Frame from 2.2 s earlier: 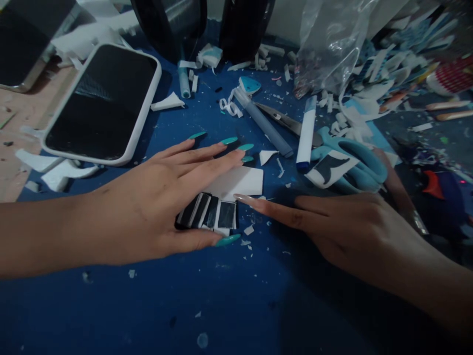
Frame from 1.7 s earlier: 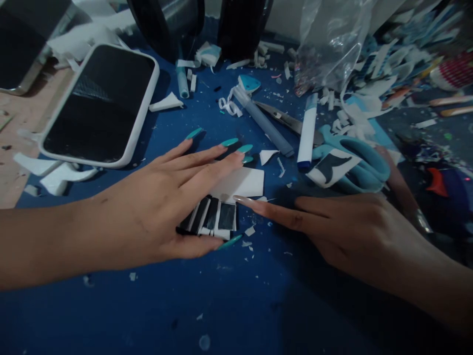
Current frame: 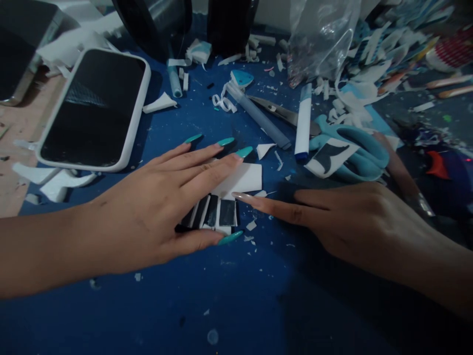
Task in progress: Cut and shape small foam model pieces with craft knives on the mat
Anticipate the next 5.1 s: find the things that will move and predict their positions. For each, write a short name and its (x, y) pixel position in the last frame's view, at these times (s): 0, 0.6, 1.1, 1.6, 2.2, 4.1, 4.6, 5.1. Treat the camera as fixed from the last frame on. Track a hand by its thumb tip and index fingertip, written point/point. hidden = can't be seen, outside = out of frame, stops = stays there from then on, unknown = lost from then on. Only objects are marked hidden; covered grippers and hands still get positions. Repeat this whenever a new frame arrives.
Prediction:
narrow black foam strip with white edges: (212, 211) (212, 211) (212, 211) (212, 211) (212, 211) (212, 211) (223, 211) (219, 216)
black square foam piece with white edges: (228, 213) (228, 213) (228, 213) (228, 213) (228, 213) hidden (237, 231) (237, 231)
small white foam block: (223, 231) (223, 231) (223, 231) (223, 231) (223, 231) (223, 231) (224, 257) (221, 254)
left hand: (222, 236)/(250, 160) (223, 235)/(253, 169) (224, 236)/(255, 169) (225, 233)/(259, 171) (222, 231)/(253, 170) (223, 235)/(254, 169) (214, 256)/(237, 149) (217, 252)/(244, 158)

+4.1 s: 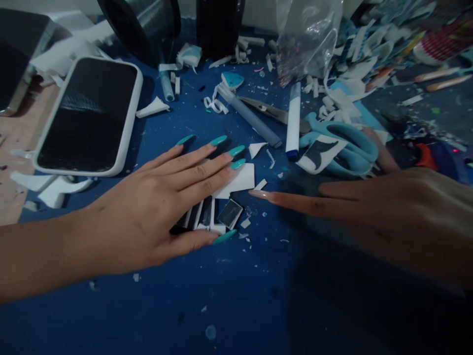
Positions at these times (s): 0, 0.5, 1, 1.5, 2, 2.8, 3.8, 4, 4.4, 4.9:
flat white foam sheet: (232, 183) (219, 177) (223, 183) stops
narrow black foam strip with white edges: (206, 212) (216, 209) (213, 214) stops
small white foam block: (218, 229) (217, 253) (215, 250) (217, 253) (210, 251) stops
left hand: (217, 233)/(245, 168) (208, 254)/(226, 150) (212, 249)/(235, 157) (214, 239)/(239, 164) (209, 251)/(241, 164) (208, 253)/(247, 173) (208, 251)/(247, 173) (209, 248)/(246, 174) (203, 249)/(237, 173) (206, 251)/(243, 174)

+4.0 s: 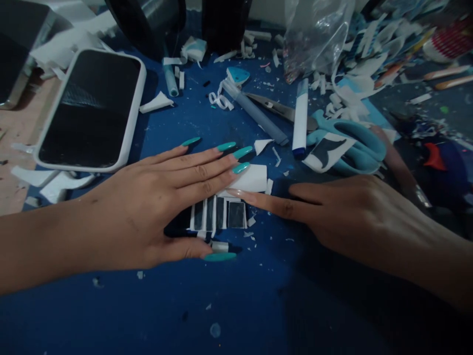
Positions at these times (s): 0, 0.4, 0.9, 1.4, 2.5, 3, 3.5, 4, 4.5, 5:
right hand: (314, 199)/(246, 186) (317, 199)/(240, 191) (319, 199)/(243, 188) (317, 200)/(243, 194) (314, 199)/(241, 194) (315, 194)/(245, 189) (322, 195)/(245, 191) (320, 196)/(245, 190) (324, 196)/(245, 190) (320, 197)/(246, 185)

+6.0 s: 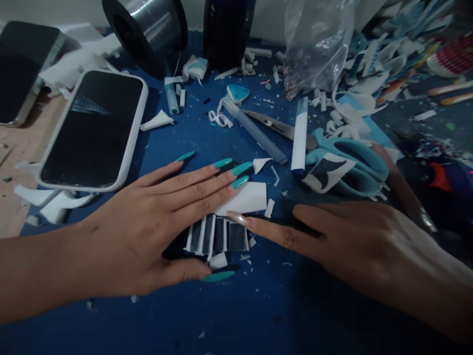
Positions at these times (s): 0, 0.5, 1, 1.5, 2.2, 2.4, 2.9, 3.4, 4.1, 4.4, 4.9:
flat white foam sheet: (238, 201) (238, 201) (238, 201) (236, 196) (209, 180) (205, 175) (205, 175) (213, 170) stops
black-and-white striped foam piece: (201, 236) (201, 236) (201, 236) (200, 232) (189, 239) (190, 209) (184, 230) (182, 213) (173, 238) (174, 239) (186, 248)
narrow black foam strip with white edges: (220, 235) (220, 235) (220, 235) (219, 238) (215, 257) (215, 257) (208, 245) (195, 221) (185, 253) (189, 250) (200, 271)
black square foam piece with white edges: (237, 237) (237, 237) (237, 237) (239, 255) (239, 276) (239, 276) (240, 271) (260, 238) hidden hidden hidden
small white foam block: (218, 261) (218, 265) (218, 265) (218, 265) (218, 265) (218, 265) (218, 265) (239, 230) hidden hidden hidden
left hand: (209, 267)/(238, 188) (210, 267)/(240, 187) (207, 269)/(239, 190) (208, 275)/(237, 184) (209, 254)/(243, 188) (210, 245)/(251, 195) (211, 247)/(249, 196) (201, 228)/(219, 168) unknown
right hand: (315, 220)/(248, 212) (329, 218)/(248, 211) (339, 215)/(254, 208) (337, 207)/(268, 195) (302, 208)/(321, 148) (282, 266)/(283, 232) (239, 290)/(236, 261) (259, 250)/(258, 231) (169, 222)/(175, 211) (179, 222)/(198, 228) (172, 262)/(189, 248)

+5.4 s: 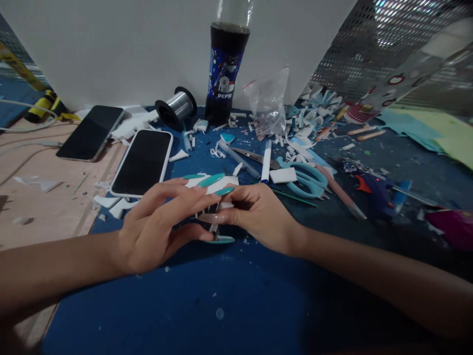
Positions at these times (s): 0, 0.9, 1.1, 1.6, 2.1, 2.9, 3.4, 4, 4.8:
black-and-white striped foam piece: (205, 211) (202, 197) (202, 194) (201, 202) (201, 202) (201, 204) (201, 202) hidden hidden
narrow black foam strip with white edges: (215, 219) (210, 197) (208, 194) (208, 203) (207, 203) (211, 203) (209, 206) (207, 196) (208, 197)
left hand: (209, 226)/(226, 197) (205, 202)/(205, 150) (206, 208)/(202, 153) (205, 222)/(189, 165) (206, 226)/(193, 168) (214, 209)/(226, 176) (209, 222)/(211, 171) (209, 218)/(210, 167) (210, 216)/(214, 170)
right hand: (203, 221)/(218, 225) (220, 185)/(225, 204) (238, 149)/(245, 178) (232, 176)/(216, 178) (221, 208)/(209, 197) (221, 204)/(212, 214) (215, 210)/(203, 203) (217, 210)/(207, 201) (216, 208)/(201, 203)

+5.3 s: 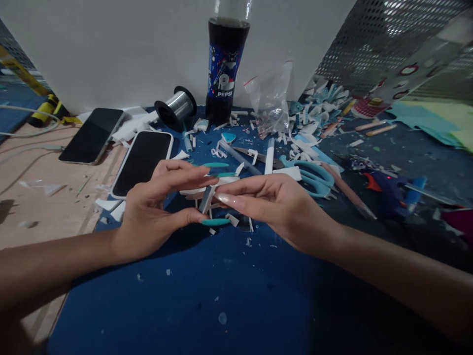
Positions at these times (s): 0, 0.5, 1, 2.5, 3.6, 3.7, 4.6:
narrow black foam strip with white edges: (207, 199) (208, 199) (208, 203) (214, 219) stops
gray-blue craft knife: (242, 160) (242, 160) (242, 160) (269, 129) (301, 258) (297, 250) (272, 190)
white and blue pen-shaped tool: (270, 158) (270, 158) (270, 158) (271, 170) (257, 162) stops
left hand: (208, 219)/(208, 169) (211, 218)/(213, 170) (208, 221)/(210, 172) (210, 221)/(225, 183) (178, 260)/(178, 253) (197, 255)/(184, 239) (204, 229)/(186, 232)
right hand: (219, 201)/(206, 191) (221, 199)/(208, 199) (218, 202)/(205, 199) (252, 145)/(246, 122) (318, 309)/(338, 337) unknown

